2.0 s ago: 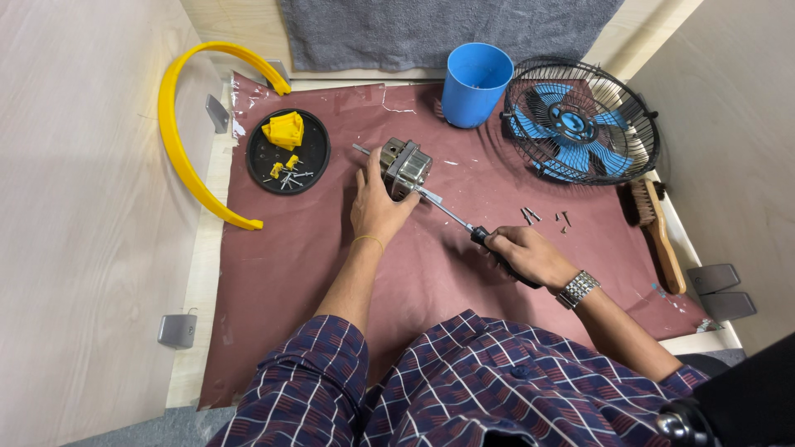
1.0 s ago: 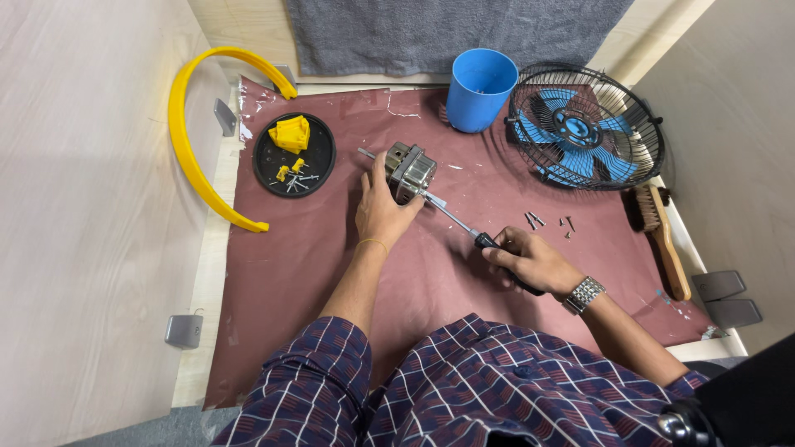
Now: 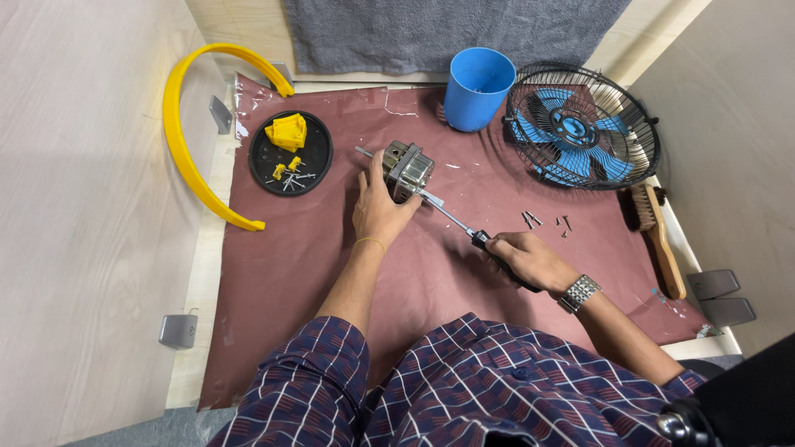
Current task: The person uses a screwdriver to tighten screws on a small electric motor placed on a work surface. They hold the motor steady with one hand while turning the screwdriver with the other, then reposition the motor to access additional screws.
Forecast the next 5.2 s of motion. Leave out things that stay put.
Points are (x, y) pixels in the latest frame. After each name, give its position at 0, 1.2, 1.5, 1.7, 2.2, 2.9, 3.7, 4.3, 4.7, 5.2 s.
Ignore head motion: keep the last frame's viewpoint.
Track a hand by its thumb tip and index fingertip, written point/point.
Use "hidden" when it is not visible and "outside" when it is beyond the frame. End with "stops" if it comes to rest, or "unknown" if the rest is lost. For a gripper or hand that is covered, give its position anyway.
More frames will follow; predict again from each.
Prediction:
right hand: (489, 242)/(485, 259) (495, 243)/(489, 261) (487, 248)/(487, 262) (487, 249)/(488, 262) (485, 258)/(492, 261) (494, 243)/(486, 263) (488, 250)/(488, 259) stops

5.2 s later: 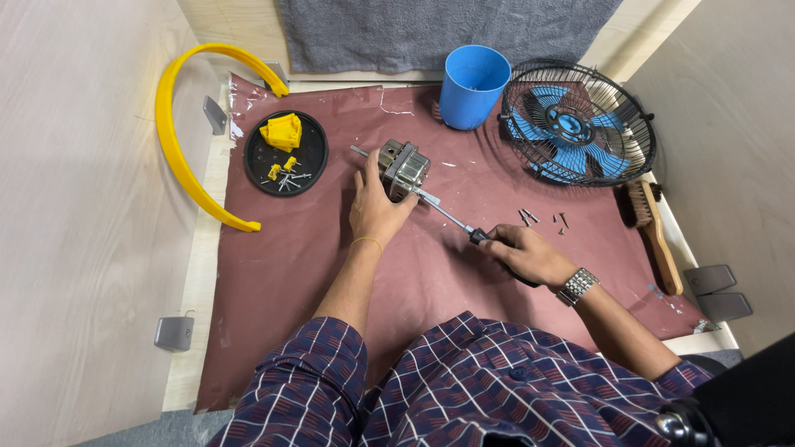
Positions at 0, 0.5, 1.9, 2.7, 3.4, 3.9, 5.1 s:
long metal screw: hidden hidden (419, 196) hidden hidden hidden (540, 220)
right hand: (483, 246)/(485, 253) (484, 250)/(485, 250) (421, 198)/(427, 192) (448, 202)/(453, 201) (549, 219)/(555, 222) (518, 220)/(524, 221) (559, 219)/(567, 220)

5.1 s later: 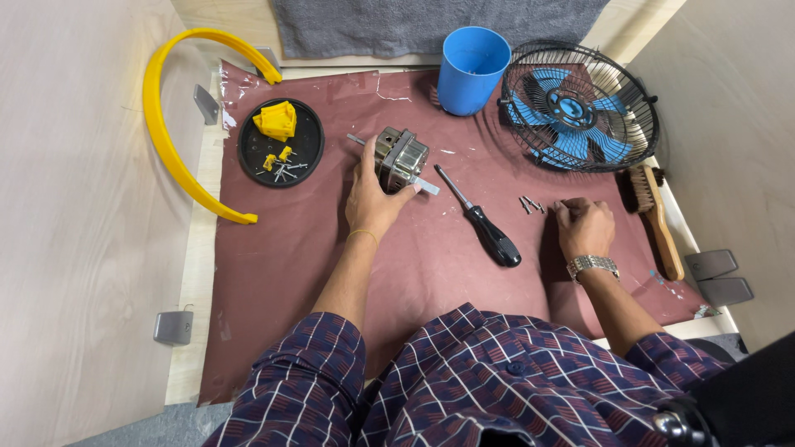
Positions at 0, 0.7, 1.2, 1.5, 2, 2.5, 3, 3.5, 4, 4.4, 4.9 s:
left hand: (417, 192)/(373, 136) (418, 193)/(374, 136) (418, 193)/(374, 135) (419, 193)/(375, 135) (416, 196)/(371, 135) (410, 192)/(373, 134) (410, 196)/(369, 136) (412, 183)/(371, 136) (412, 173)/(372, 132) (415, 162)/(378, 128) (417, 162)/(391, 132)
right hand: (560, 205)/(568, 205) (556, 202)/(559, 199) (607, 210)/(613, 215) (603, 210)/(611, 211) (602, 221)/(617, 215) (486, 239)/(503, 227) (479, 242)/(495, 225) stops

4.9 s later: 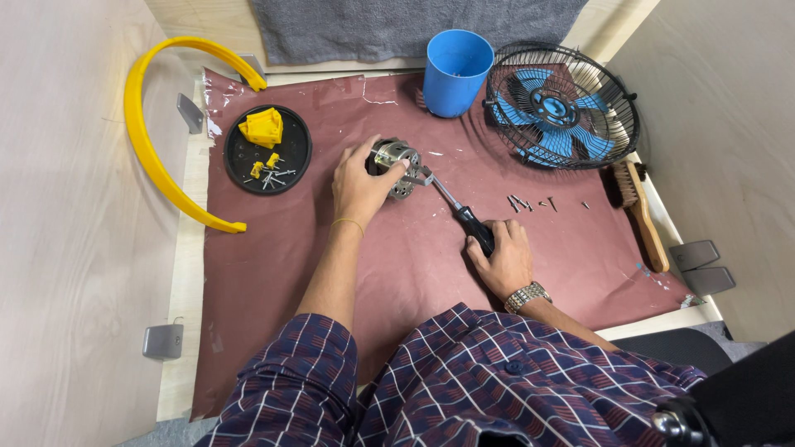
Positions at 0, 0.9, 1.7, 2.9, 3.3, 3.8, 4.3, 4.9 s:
small metal electric motor: (393, 166) (391, 157) (405, 153) stops
left hand: (404, 165)/(378, 136) (403, 169)/(383, 129) (415, 180)/(402, 120) (412, 179)/(409, 127) stops
right hand: (471, 241)/(486, 226) (482, 236)/(488, 231) (482, 251)/(480, 244) (491, 235)/(469, 241) (480, 233)/(469, 246) (489, 231)/(472, 246) (488, 231)/(478, 247) (483, 231)/(471, 248)

